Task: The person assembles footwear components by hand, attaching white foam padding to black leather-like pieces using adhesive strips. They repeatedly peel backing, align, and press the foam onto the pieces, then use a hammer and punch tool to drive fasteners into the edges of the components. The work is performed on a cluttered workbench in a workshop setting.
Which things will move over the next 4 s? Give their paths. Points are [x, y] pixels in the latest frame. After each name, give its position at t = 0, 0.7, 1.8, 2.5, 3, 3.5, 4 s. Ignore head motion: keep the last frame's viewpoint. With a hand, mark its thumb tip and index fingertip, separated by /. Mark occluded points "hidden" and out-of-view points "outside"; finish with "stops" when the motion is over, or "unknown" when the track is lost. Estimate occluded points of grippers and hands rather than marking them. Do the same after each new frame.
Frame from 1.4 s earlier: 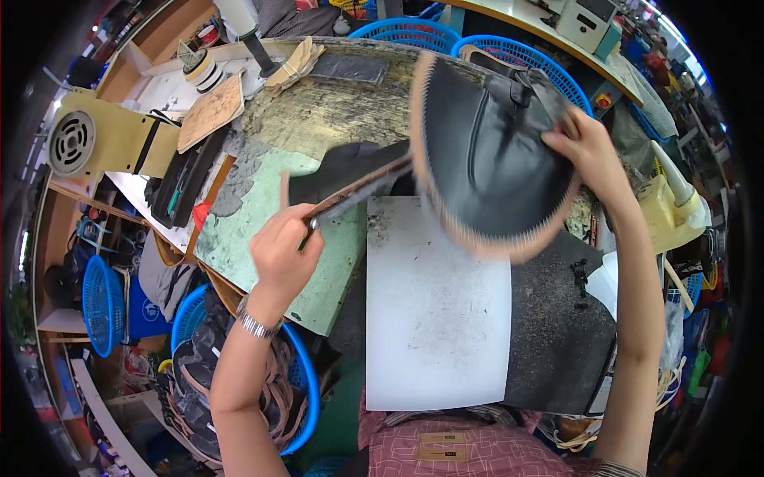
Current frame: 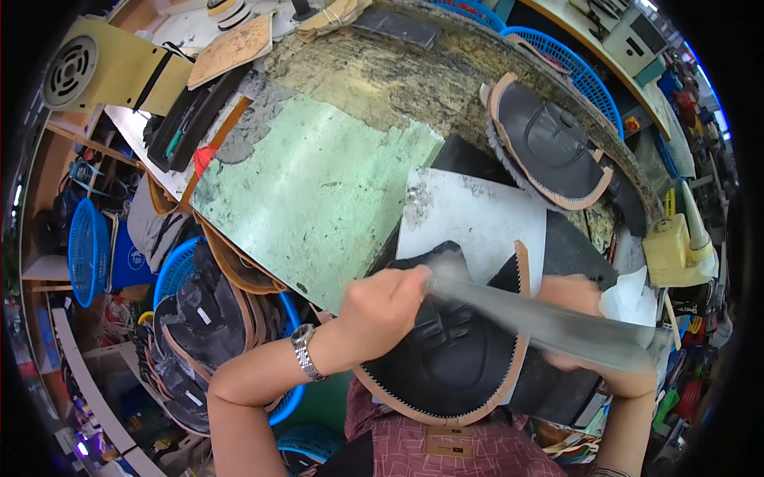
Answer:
black leather shoe upper with tan trim: [444, 348] [444, 342] [442, 341] [456, 180] [485, 135] stops
wooden-handled metal hammer: [549, 324] [533, 302] [621, 377] [607, 144] [665, 247] [667, 337] [669, 341]
small metal punch: [426, 284] [406, 260] [444, 290] [457, 338] [463, 364] [539, 280] [583, 211]
white punching board: [472, 244] [472, 244] [472, 244] [472, 244] [432, 267] [440, 257] [425, 264]
left hand: [421, 283]/[415, 275] [422, 271]/[413, 267] [430, 284]/[429, 280] [391, 271]/[394, 268] [450, 363]/[454, 354] [570, 264]/[581, 258] [462, 331]/[494, 296]
right hand: [531, 341]/[532, 322] [515, 330]/[514, 315] [517, 342]/[525, 327] [584, 184]/[598, 172] [653, 274]/[663, 268] [657, 333]/[668, 333] [615, 210]/[595, 207]

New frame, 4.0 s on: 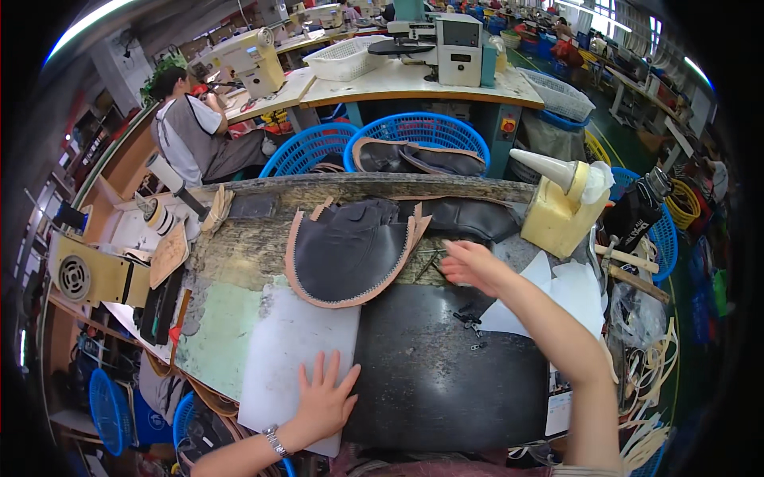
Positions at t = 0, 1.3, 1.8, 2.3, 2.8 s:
black leather shoe upper with tan trim: [351, 250] [316, 356] [331, 346] [458, 451] [458, 451]
left hand: [361, 401]/[365, 368] [288, 387]/[301, 342] [318, 377]/[327, 326] unknown
right hand: [451, 241]/[449, 248] [339, 456]/[332, 440] [260, 436]/[259, 419] outside outside

